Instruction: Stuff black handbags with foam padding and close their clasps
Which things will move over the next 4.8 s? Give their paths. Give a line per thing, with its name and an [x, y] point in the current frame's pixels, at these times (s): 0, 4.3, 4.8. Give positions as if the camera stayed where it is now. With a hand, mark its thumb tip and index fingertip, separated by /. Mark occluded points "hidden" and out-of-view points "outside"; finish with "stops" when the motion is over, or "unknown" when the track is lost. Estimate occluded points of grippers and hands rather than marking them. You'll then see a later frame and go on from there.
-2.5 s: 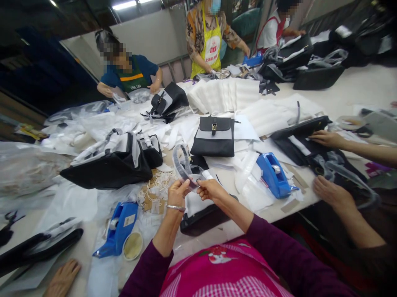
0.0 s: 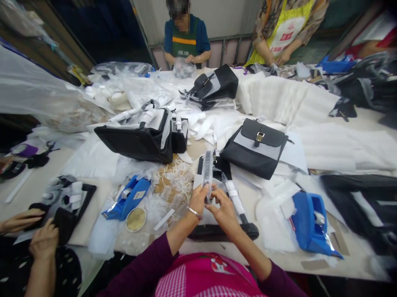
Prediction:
plastic-wrapped bag strap: [208, 175] hidden [207, 183]

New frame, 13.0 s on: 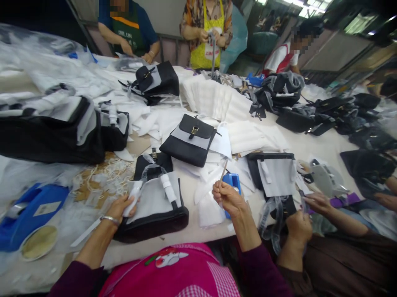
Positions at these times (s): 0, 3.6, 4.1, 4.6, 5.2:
plastic-wrapped bag strap: hidden hidden hidden [134, 188] [126, 192]
small white foam wrap: hidden hidden hidden [131, 200] [124, 204]

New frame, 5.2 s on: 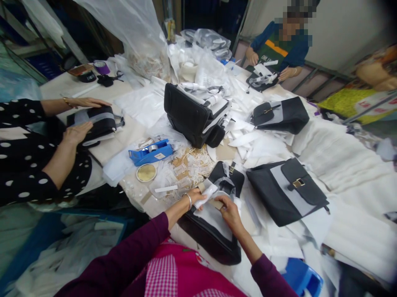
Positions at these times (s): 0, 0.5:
right hand: [221, 210]/[216, 202] [210, 192]/[209, 192]

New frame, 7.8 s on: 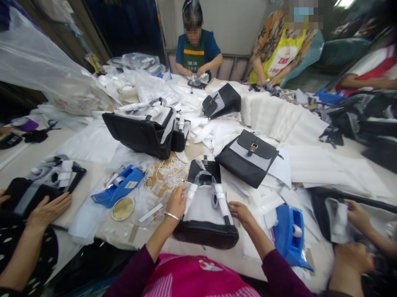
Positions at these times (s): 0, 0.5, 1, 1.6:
small white foam wrap: [189, 198] [193, 190] [189, 200] [189, 200]
left hand: [185, 196]/[187, 190] [193, 190]/[196, 185] [185, 175]/[188, 172] [205, 159]/[206, 159]
right hand: [231, 207]/[231, 204] [230, 203]/[229, 201] [225, 179]/[222, 176] [207, 164]/[209, 158]

